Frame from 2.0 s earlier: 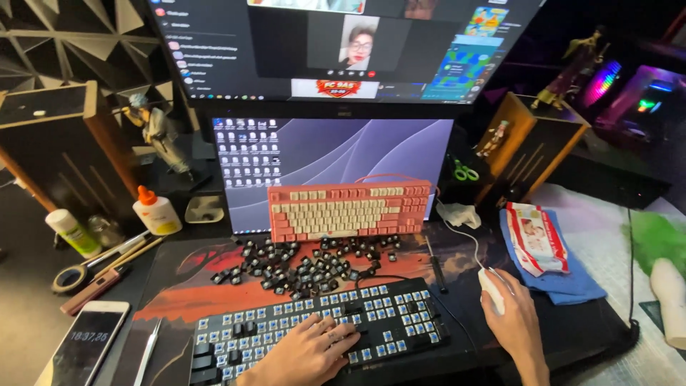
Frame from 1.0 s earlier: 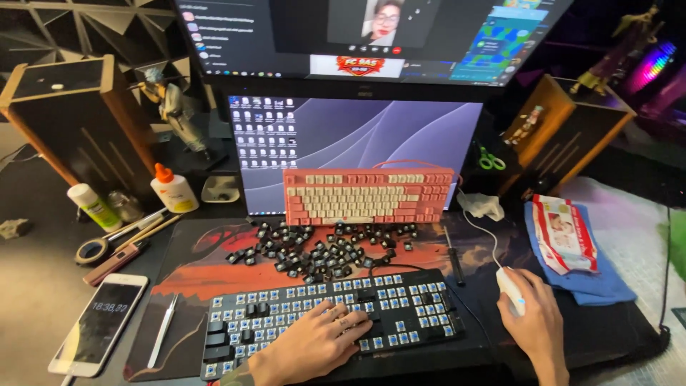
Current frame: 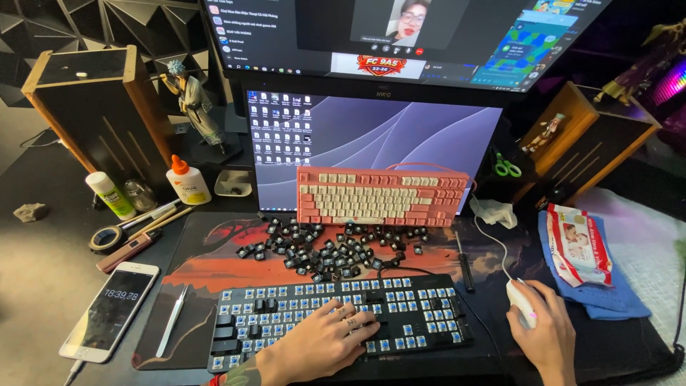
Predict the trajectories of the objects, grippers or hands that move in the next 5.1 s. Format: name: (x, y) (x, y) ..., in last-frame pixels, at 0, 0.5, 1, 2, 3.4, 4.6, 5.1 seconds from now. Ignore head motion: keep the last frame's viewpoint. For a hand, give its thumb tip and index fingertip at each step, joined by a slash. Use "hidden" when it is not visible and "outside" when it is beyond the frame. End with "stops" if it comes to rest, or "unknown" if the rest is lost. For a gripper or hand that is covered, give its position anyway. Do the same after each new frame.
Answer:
black keycap: hidden hidden hidden hidden (319, 299) (365, 340) (364, 341)
left hand: (365, 347)/(378, 326) (366, 349)/(379, 326) (365, 348)/(379, 325) (366, 357)/(370, 302) (263, 257)/(268, 247) (272, 257)/(276, 254) (270, 257)/(273, 255)
right hand: (514, 311)/(513, 283) (515, 310)/(512, 283) (514, 312)/(512, 283) (364, 258)/(355, 249) (322, 303)/(318, 293) (367, 343)/(367, 338) (364, 343)/(366, 340)

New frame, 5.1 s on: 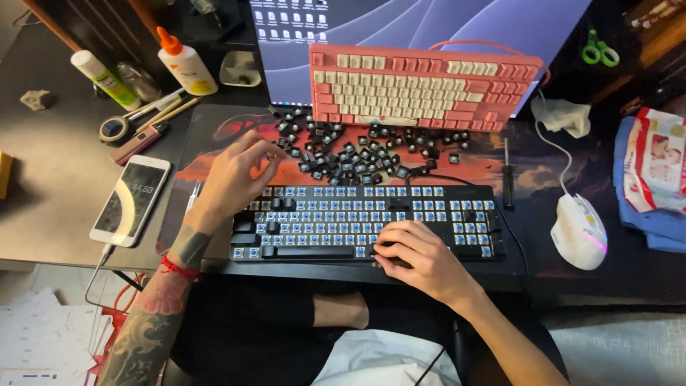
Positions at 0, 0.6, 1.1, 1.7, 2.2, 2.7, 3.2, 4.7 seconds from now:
left hand: (277, 159)/(280, 156) (285, 168)/(286, 164) (290, 171)/(292, 168) (289, 170)/(290, 168) (288, 172)/(289, 169) (289, 169)/(291, 168) (292, 172)/(293, 170) (294, 172)/(297, 169)

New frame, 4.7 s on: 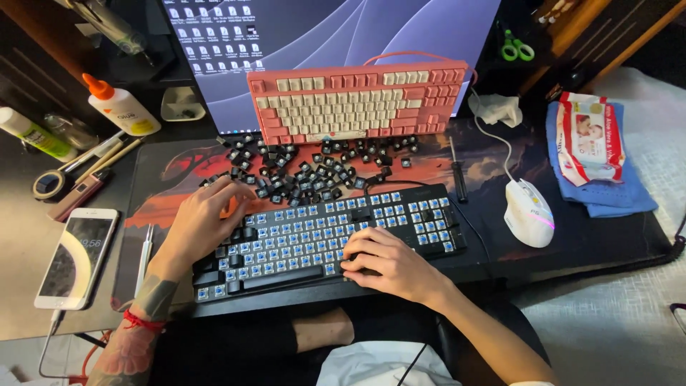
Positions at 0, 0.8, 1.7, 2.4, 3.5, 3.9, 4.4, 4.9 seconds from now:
black keycap: hidden hidden hidden (229, 180) (281, 241) (287, 228) (252, 245) (242, 249)
left hand: (249, 202)/(252, 198) (219, 188)/(224, 187) (212, 198)/(209, 178) (233, 198)/(221, 168) (279, 242)/(275, 231) (271, 233)/(259, 216) (190, 177)/(192, 185) (191, 179)/(195, 187)
right hand: (343, 272)/(349, 271) (341, 281)/(338, 274) (326, 259)/(334, 256) (274, 223)/(265, 205) (284, 257)/(277, 234) (290, 237)/(282, 221) (252, 256)/(244, 242) (241, 254)/(241, 252)

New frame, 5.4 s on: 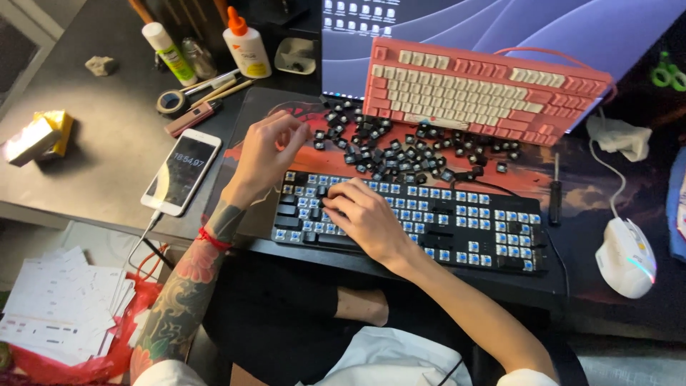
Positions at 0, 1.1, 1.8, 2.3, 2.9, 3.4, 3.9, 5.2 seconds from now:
black keycap: (324, 204) (316, 215) stops
black keycap: hidden hidden (344, 147) (364, 172) (368, 183) (365, 196) (363, 201) (352, 218)
left hand: (309, 128)/(308, 136) (316, 146)/(320, 136) (344, 159)/(345, 149) (365, 180)/(361, 165) (366, 191)/(366, 178) (327, 213)/(336, 164) (329, 218)/(345, 165) (337, 220)/(344, 171)
right hand: (326, 207)/(329, 208) (350, 216)/(328, 210) (397, 177)/(395, 174) (374, 183)/(367, 165) (372, 190)/(367, 176) (370, 200)/(364, 189) (367, 207)/(359, 197) (357, 224)/(355, 218)

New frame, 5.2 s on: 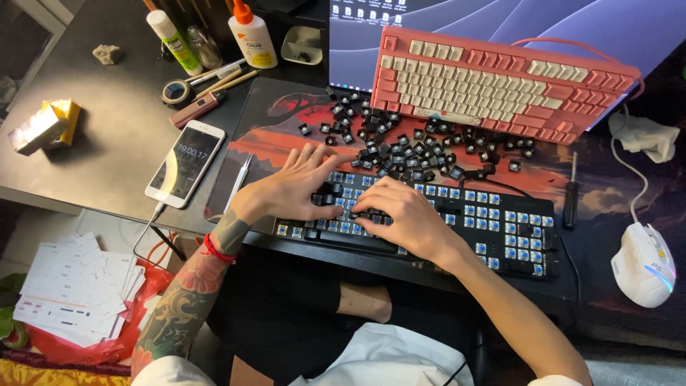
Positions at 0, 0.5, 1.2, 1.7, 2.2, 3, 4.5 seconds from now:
black keycap: hidden hidden (337, 134) (373, 169) (372, 173) (359, 191) (331, 214)
left hand: (338, 216)/(347, 166) (315, 146)/(318, 140) (334, 138)/(346, 125) (367, 170)/(375, 163) (368, 174)/(375, 171) (344, 151)/(347, 161) (305, 138)/(314, 134)
right hand: (359, 220)/(357, 214) (356, 222)/(359, 221) (380, 206)/(372, 197) (376, 180)/(377, 160) (377, 180)/(376, 167) (359, 199)/(360, 189) (334, 218)/(337, 215)

